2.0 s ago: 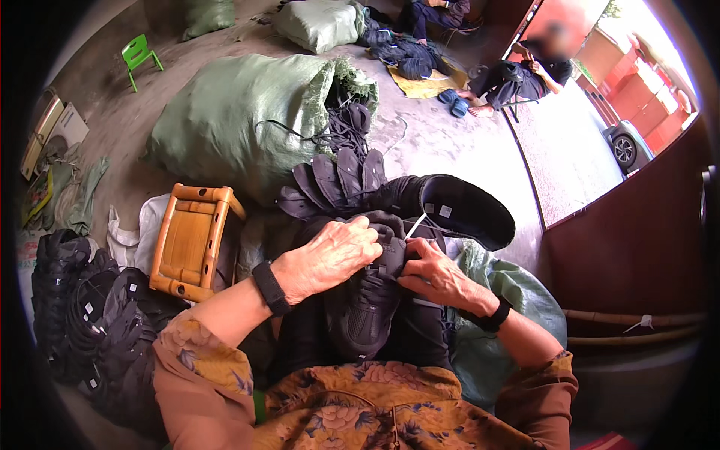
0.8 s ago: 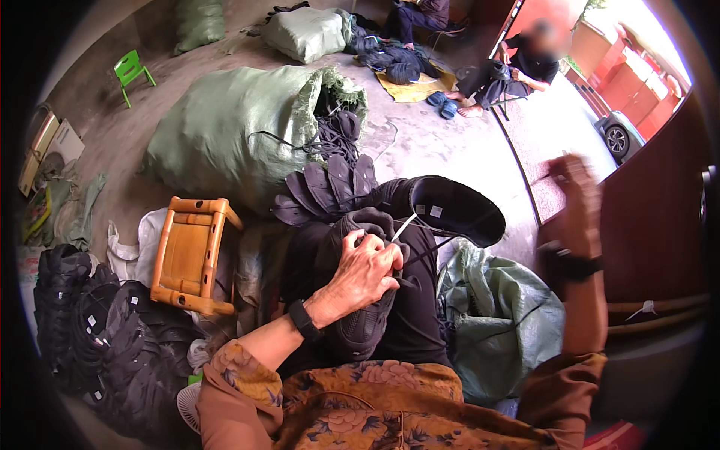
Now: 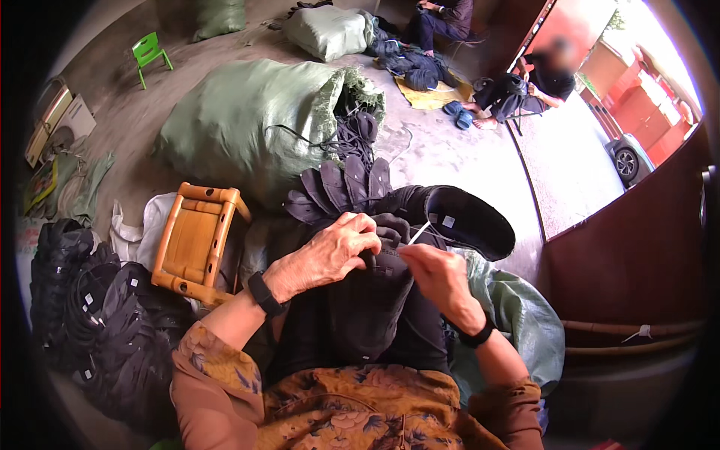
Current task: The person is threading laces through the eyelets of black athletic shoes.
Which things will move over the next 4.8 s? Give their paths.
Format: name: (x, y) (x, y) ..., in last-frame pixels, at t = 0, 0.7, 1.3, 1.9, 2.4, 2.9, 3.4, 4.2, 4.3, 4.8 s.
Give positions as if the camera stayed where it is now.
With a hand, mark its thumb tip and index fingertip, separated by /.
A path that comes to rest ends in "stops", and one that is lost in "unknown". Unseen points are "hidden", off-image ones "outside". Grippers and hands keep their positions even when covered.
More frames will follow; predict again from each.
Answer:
black shoelace: (385, 261) (394, 254) (447, 261) (392, 269) (390, 266) (385, 273) (385, 274) (389, 278) (394, 281) (386, 278)
left hand: (361, 268)/(378, 251) (364, 270)/(375, 248) (397, 250)/(409, 233) (231, 176)/(235, 170) (191, 92)/(192, 87) (284, 216)/(286, 211) (362, 264)/(360, 258) (368, 261)/(367, 260) (373, 268)/(373, 268) (367, 269)/(369, 257)
right hand: (417, 258)/(409, 249) (468, 230)/(461, 229) (689, 194)/(682, 175) (559, 296)/(557, 290) (459, 272)/(457, 260) (420, 280)/(419, 277) (415, 277)/(419, 277) (416, 277)/(418, 277) (416, 276)/(418, 276) (416, 283)/(419, 267)

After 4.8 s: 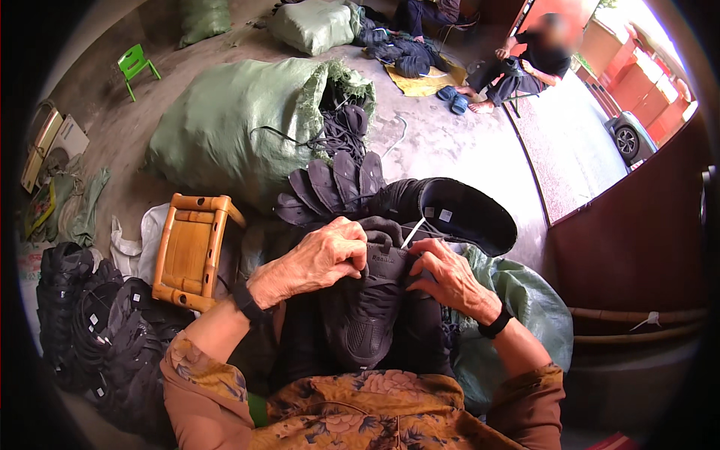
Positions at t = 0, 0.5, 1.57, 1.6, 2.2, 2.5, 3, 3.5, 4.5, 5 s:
black shoelace: (378, 283) (395, 284) (382, 265) (379, 266) (408, 255) (411, 259) (430, 260) (381, 265) (378, 270) (380, 274)
left hand: (357, 275)/(358, 264) (372, 290)/(370, 277) (355, 275)/(367, 261) (354, 275)/(365, 260) (366, 286)/(375, 258) (358, 262)/(376, 252) (411, 254)/(414, 254) (219, 166)/(235, 162) (225, 220)/(234, 215) (354, 259)/(353, 253)
right hand: (412, 286)/(414, 269) (436, 234)/(427, 239) (410, 260)/(399, 248) (398, 263)/(386, 251) (575, 197)/(567, 195) (613, 207)/(607, 197) (651, 238)/(647, 225) (485, 271)/(479, 269) (416, 277)/(417, 278) (413, 275)/(418, 275)

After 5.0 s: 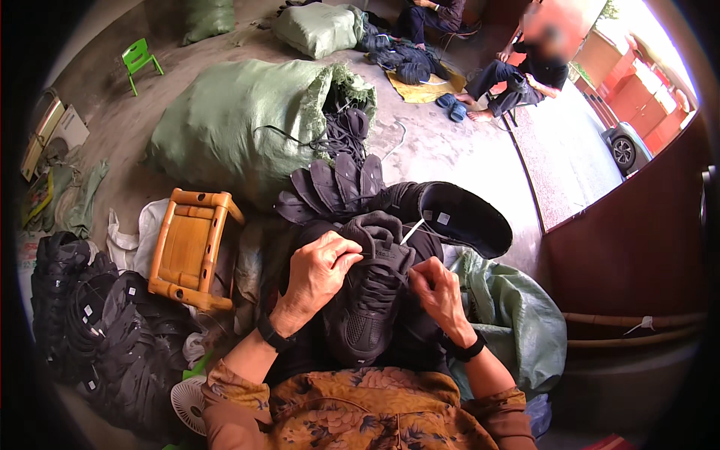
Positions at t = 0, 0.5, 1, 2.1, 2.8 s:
black shoelace: (380, 270) (396, 274) (380, 275) (378, 259) (394, 262)
left hand: (355, 255)/(355, 249) (370, 266)/(370, 264) (361, 260)/(360, 249) (362, 286)/(361, 255) (360, 294)/(370, 249)
right hand: (412, 272)/(417, 273) (410, 271)/(415, 269) (407, 281)/(411, 265) (405, 250)/(403, 240) (470, 229)/(470, 229)

